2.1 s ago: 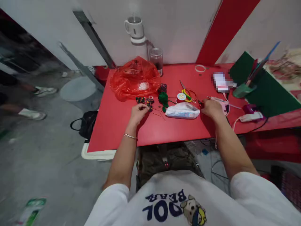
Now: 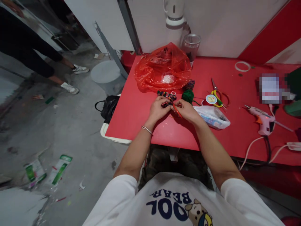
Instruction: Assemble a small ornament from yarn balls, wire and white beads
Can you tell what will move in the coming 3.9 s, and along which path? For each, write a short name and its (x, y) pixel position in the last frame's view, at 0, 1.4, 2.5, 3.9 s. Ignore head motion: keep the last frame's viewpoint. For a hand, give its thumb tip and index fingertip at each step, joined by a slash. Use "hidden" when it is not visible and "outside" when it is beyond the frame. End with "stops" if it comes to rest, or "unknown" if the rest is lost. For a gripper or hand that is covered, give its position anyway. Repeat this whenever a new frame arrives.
small red-handled scissors: (176, 110) (177, 111) (179, 113) (190, 128)
left hand: (170, 106)/(170, 103) (171, 106)/(173, 102) (171, 105)/(172, 103) (162, 112)/(165, 106)
right hand: (170, 106)/(174, 107) (173, 109)/(174, 108) (178, 112)/(178, 108) (187, 130)/(186, 120)

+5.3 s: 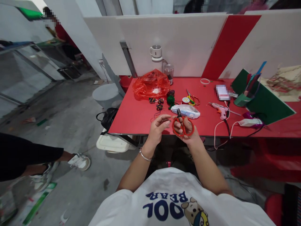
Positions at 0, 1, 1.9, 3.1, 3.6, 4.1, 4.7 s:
small red-handled scissors: (182, 124) (192, 103) (194, 97) (197, 92) stops
yellow-handled pliers: (190, 98) (190, 98) (190, 98) hidden (170, 115) (168, 112) (168, 112)
left hand: (170, 121)/(169, 117) (161, 107)/(162, 108) (150, 100)/(151, 101) (161, 108)/(161, 103) (160, 109)/(159, 106) unknown
right hand: (182, 115)/(174, 122) (186, 103)/(187, 98) (192, 101)/(192, 95) unknown

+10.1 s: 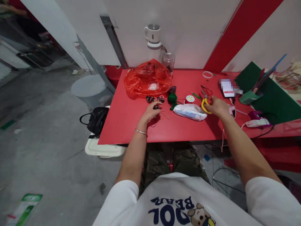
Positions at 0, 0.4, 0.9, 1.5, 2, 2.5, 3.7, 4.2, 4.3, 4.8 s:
yellow-handled pliers: (205, 104) (195, 93) stops
dark multicolored yarn ornament piece: (157, 107) (158, 109) (158, 108) (162, 109) (161, 108) (160, 106) (163, 105) (163, 110) stops
left hand: (160, 112)/(162, 104) (160, 115)/(161, 104) (162, 114)/(162, 103) (162, 108)/(159, 111) (158, 104)/(156, 106) (160, 104)/(158, 106) (161, 106)/(162, 108) (158, 106)/(159, 108) stops
right hand: (203, 104)/(209, 100) (188, 94)/(187, 92) (162, 108)/(160, 110) (164, 106)/(163, 108) (164, 106)/(164, 109) (162, 108)/(161, 112) (162, 108)/(161, 110) (163, 107)/(164, 109) (163, 106)/(164, 109) (163, 107)/(159, 103)

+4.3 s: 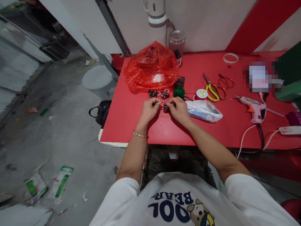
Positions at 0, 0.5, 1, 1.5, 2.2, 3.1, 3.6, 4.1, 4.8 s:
left hand: (160, 103)/(161, 105) (160, 103)/(161, 105) (160, 102)/(160, 104) (165, 106)/(164, 108) (167, 109)/(170, 110) (165, 104)/(166, 106) (164, 105)/(166, 107) (167, 105)/(167, 108) (165, 104)/(165, 105)
right hand: (167, 103)/(168, 106) (167, 105)/(162, 99) (167, 106)/(166, 106) (170, 102)/(169, 106) (166, 103)/(168, 105) (168, 104)/(167, 107) (167, 106)/(168, 108) (167, 106)/(167, 107) (167, 106)/(165, 105)

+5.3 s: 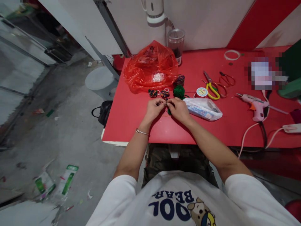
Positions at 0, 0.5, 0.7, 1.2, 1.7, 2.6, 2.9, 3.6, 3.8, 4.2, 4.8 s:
left hand: (165, 103)/(166, 104) (166, 103)/(168, 103) (165, 103)/(167, 104) (164, 101)/(166, 103) (165, 101)/(167, 103) (160, 102)/(161, 104) stops

